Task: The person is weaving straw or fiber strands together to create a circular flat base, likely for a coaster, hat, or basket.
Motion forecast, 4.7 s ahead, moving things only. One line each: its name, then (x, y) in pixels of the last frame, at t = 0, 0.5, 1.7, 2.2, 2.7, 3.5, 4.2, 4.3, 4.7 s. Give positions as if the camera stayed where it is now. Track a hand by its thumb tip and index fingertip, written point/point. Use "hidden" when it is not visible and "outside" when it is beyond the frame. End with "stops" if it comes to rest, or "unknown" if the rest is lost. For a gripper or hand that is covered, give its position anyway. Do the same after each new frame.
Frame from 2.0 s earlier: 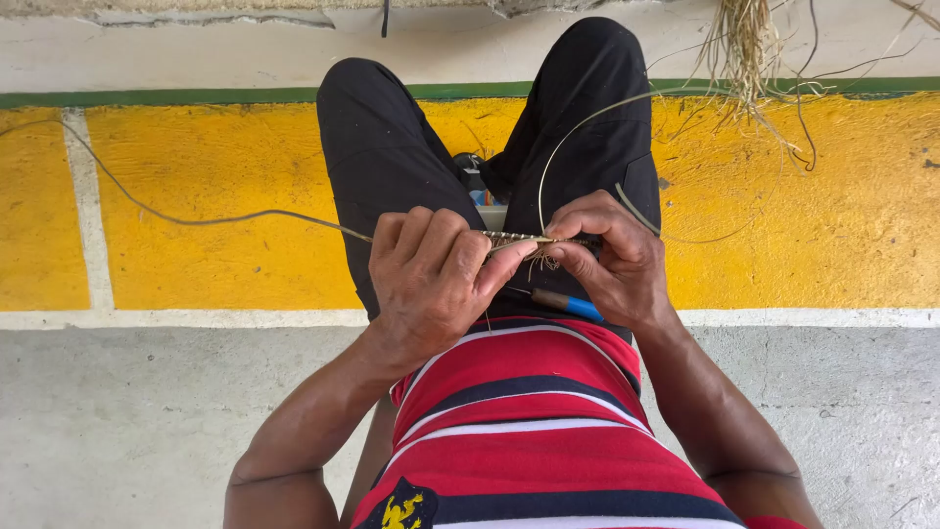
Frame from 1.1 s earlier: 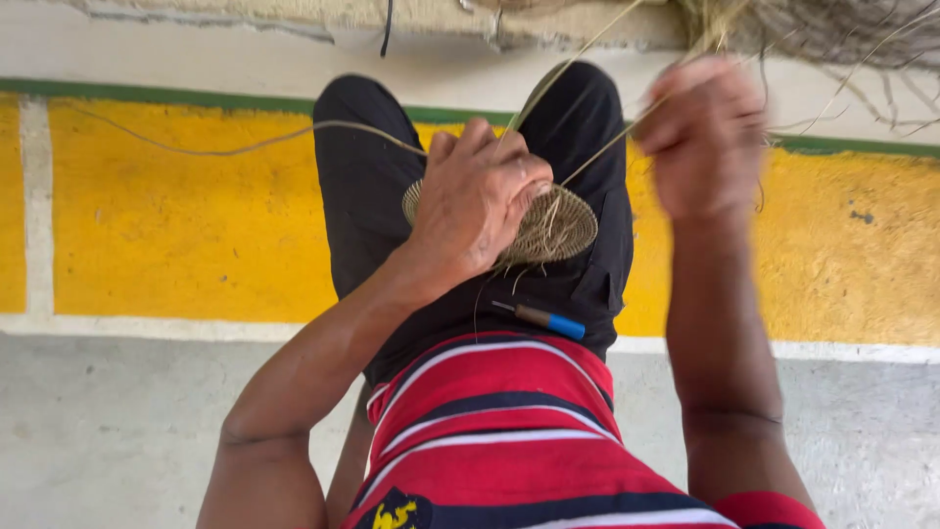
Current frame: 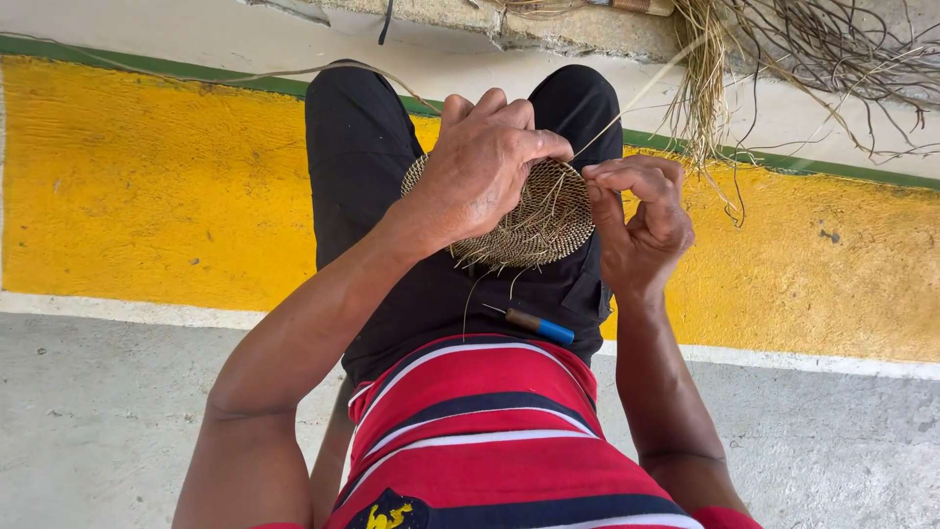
oval woven fiber base: (498, 209) (496, 210) (497, 215) (496, 215) (497, 212) (497, 212) (496, 215) (498, 216) (501, 228)
pale straw weaving strand: (620, 118) (619, 116) (627, 214) (619, 170) (609, 118) (667, 48) (789, 190) (594, 233) (556, 333)
left hand: (533, 164)/(565, 158) (534, 166)/(568, 159) (538, 167)/(566, 171) (534, 171)/(544, 173) (538, 152)/(548, 158) (540, 149)/(559, 147) (551, 158)/(566, 163) (543, 164)/(561, 164) (545, 212)/(574, 210)
right hand: (588, 182)/(602, 181) (561, 183)/(576, 176) (577, 121)/(569, 128) unknown

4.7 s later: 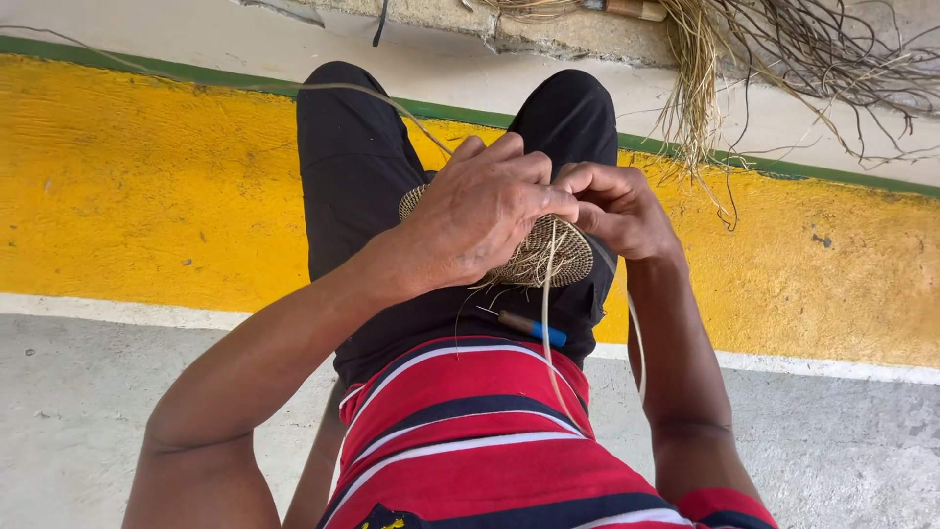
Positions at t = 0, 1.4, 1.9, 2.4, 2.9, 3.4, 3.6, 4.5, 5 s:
pale straw weaving strand: (548, 338) hidden (589, 137) (623, 80) (599, 211) (599, 308) (636, 351) (590, 132) (597, 109)
left hand: (542, 218)/(571, 217) (542, 189)/(559, 195) (540, 163)/(548, 169) (546, 157)/(553, 158) (550, 159)/(558, 161) (545, 176)/(564, 176) (545, 182)/(558, 187) (550, 185)/(561, 191) (534, 169)/(535, 159)

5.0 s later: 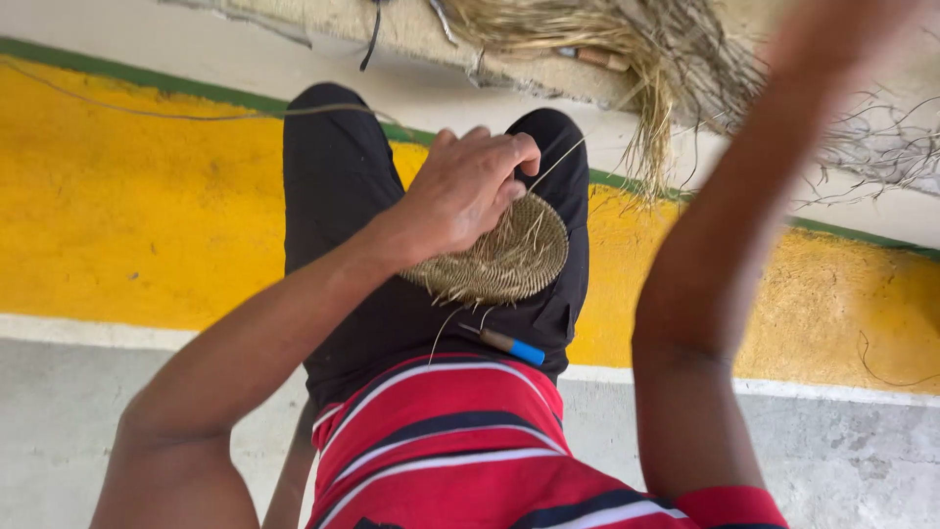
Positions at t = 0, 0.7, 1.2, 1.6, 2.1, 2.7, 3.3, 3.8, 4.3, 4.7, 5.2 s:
oval woven fiber base: (482, 244) (484, 236) (480, 239) (485, 239) (492, 240) (493, 241) (493, 240) (487, 237) (482, 236) (479, 238) (472, 226)
pale straw weaving strand: (580, 139) (594, 102) (575, 137) (574, 152) (609, 282) (572, 214) (560, 134) (564, 114) (589, 84) (618, 82) (582, 239)
left hand: (522, 191)/(522, 182) (519, 178)/(534, 177) (521, 176)/(536, 176) (520, 180)/(540, 176) (523, 182)/(544, 186) (526, 189)/(544, 193) (528, 186)/(540, 191) (509, 171)/(527, 177) (513, 169)/(535, 173) (514, 171)/(535, 172) (528, 194)/(549, 177)

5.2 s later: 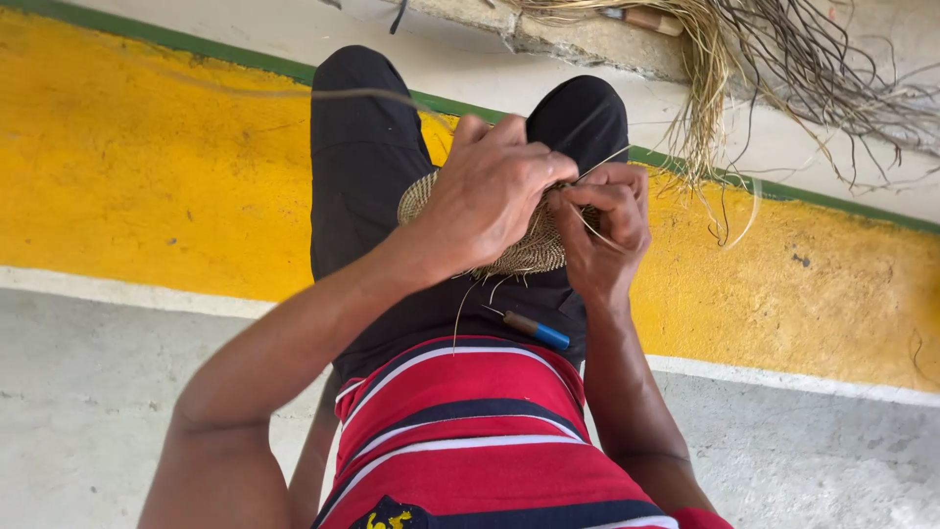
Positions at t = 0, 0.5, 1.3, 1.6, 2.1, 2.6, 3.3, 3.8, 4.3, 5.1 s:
oval woven fiber base: (488, 220) (487, 281) (522, 248) (515, 243) (507, 229) (512, 229) (511, 227) (503, 233) (505, 223) (499, 228)
pale straw weaving strand: (602, 238) (624, 306) (574, 295) (607, 138) (627, 175) (637, 186) (615, 92) (576, 155) (600, 134) (649, 93)
left hand: (548, 190)/(570, 172) (508, 335)/(495, 308) (541, 239)/(543, 220) (547, 224)/(549, 212) (559, 188)/(560, 186) (552, 186)/(576, 177) (557, 190)/(577, 191) (551, 185)/(564, 191) (536, 163)/(556, 168) (543, 166)/(562, 170)
right hand: (552, 202)/(573, 198) (535, 329)/(550, 316) (560, 219)/(548, 212) (584, 179)/(579, 176) (574, 138)/(568, 155) (635, 158)/(616, 191) (642, 70)/(625, 57) (641, 30)/(612, 51) unknown

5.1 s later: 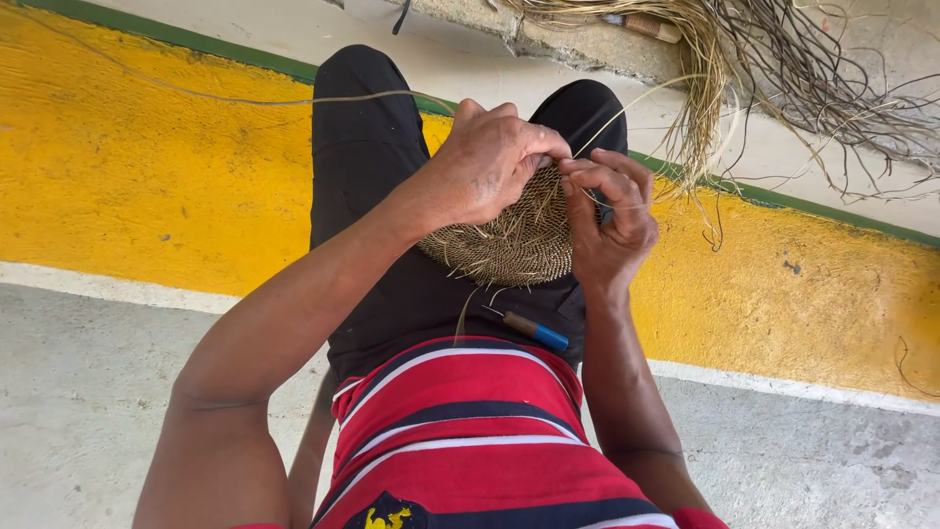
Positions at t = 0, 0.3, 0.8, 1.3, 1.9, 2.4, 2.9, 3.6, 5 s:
oval woven fiber base: (499, 225) (501, 224) (517, 233) (520, 230) (518, 229) (509, 224) (507, 221) (506, 225) (515, 231)
pale straw weaving strand: (654, 88) (603, 136) (585, 320) (580, 205) (586, 122) (605, 111) (634, 72) (603, 145) (567, 118)
left hand: (545, 162)/(564, 166) (543, 164)/(567, 168) (540, 191)/(571, 187) (550, 176)/(573, 177) (557, 176)/(573, 182) (538, 158)/(558, 161) (539, 159)/(561, 160) (540, 167)/(563, 166) (544, 180)/(561, 180)
right hand: (561, 181)/(574, 177) (554, 194)/(565, 181) (558, 184)/(547, 174) (588, 155)/(575, 140) outside/(633, 8) (755, 138)/(794, 107) (592, 170)/(606, 167) (558, 183)/(567, 173) outside/(609, 28)

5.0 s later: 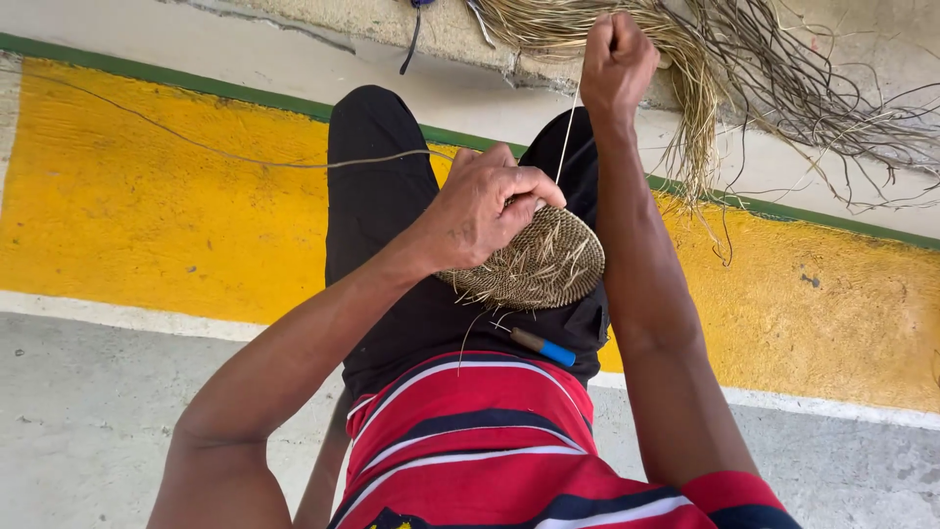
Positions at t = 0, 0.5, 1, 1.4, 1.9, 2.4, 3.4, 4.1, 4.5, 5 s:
oval woven fiber base: (514, 253) (506, 237) (500, 240) (494, 242) (513, 246) (521, 252) (526, 253) (516, 273) (521, 270) (496, 262)
pale straw weaving strand: (567, 140) (573, 131) (584, 116) (637, 134) (542, 252) (523, 238) (513, 129) (527, 184) stops
left hand: (540, 203)/(557, 202) (531, 170)/(543, 174) (527, 174)/(548, 178) (527, 173)/(545, 177) (527, 197)/(552, 189) (530, 202)/(550, 195) (513, 196)/(541, 174) (479, 313)/(487, 285) (480, 305)/(476, 275) (488, 301)/(445, 292)

